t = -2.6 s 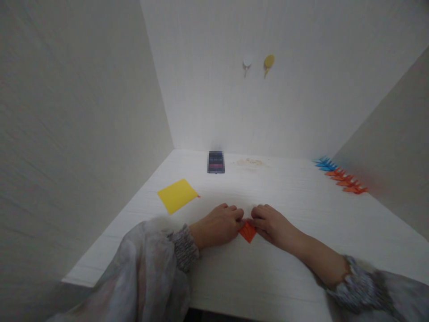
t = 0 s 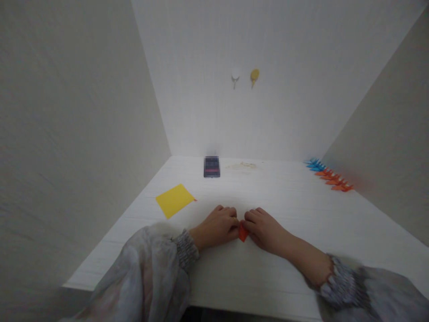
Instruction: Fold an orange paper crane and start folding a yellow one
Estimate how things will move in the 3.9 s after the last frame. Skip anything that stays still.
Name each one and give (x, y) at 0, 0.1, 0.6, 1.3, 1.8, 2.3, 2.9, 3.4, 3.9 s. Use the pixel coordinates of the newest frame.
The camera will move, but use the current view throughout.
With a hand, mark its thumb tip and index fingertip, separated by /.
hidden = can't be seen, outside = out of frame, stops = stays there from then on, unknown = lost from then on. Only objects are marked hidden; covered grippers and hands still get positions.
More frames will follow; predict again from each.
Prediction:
orange folded origami paper: (243, 232) (242, 232) (243, 231) (240, 230) (237, 228) (239, 224) (238, 217) stops
left hand: (239, 230)/(238, 231) (240, 230)/(238, 230) (239, 228)/(235, 231) (231, 227)/(227, 231) (236, 228)/(235, 220) (238, 224)/(235, 215) (239, 212)/(235, 207) (238, 213)/(234, 209) (236, 215)/(232, 210)
right hand: (246, 230)/(244, 230) (247, 230)/(242, 227) (247, 229)/(242, 227) (244, 227)/(243, 230) (240, 221)/(239, 225) (241, 212)/(239, 217) (245, 211)/(238, 210) (242, 217)/(242, 217) (242, 222)/(244, 220)

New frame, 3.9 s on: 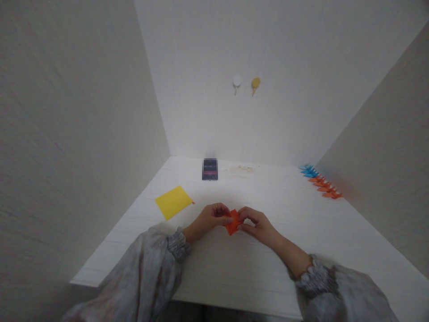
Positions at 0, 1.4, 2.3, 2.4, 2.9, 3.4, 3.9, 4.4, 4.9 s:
left hand: (232, 221)/(229, 215) (231, 223)/(231, 219) (231, 221)/(230, 219) (232, 221)/(230, 219) (234, 230)/(229, 218) (232, 228)/(230, 218) (231, 223)/(231, 214) (231, 228)/(234, 217) (230, 227)/(235, 217)
right hand: (238, 227)/(240, 225) (239, 231)/(239, 236) (240, 234)/(237, 235) (241, 235)/(237, 235) (242, 226)/(237, 226) (241, 222)/(238, 222) stops

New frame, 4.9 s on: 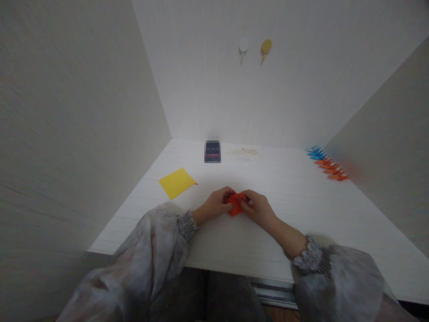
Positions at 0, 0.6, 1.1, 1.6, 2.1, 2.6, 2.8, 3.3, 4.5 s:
left hand: (232, 206)/(236, 197) (232, 205)/(237, 196) (232, 208)/(238, 198) (238, 203)/(238, 198) (236, 194)/(236, 196) (237, 197)/(236, 197) (237, 198)/(236, 197) (238, 202)/(236, 197) (239, 208)/(239, 203)

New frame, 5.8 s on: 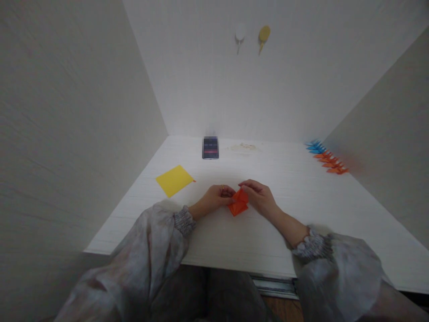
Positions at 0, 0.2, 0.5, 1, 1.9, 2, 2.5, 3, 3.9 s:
right hand: (243, 187)/(239, 187) (236, 192)/(236, 193) stops

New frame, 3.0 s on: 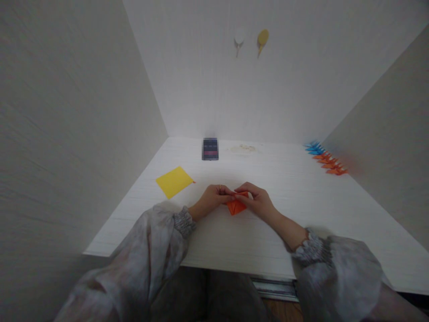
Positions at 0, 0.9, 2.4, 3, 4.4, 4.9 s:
right hand: (237, 196)/(235, 193) (239, 194)/(236, 195) (243, 192)/(240, 193) (250, 186)/(243, 188) (242, 193)/(239, 194) (242, 195)/(239, 194)

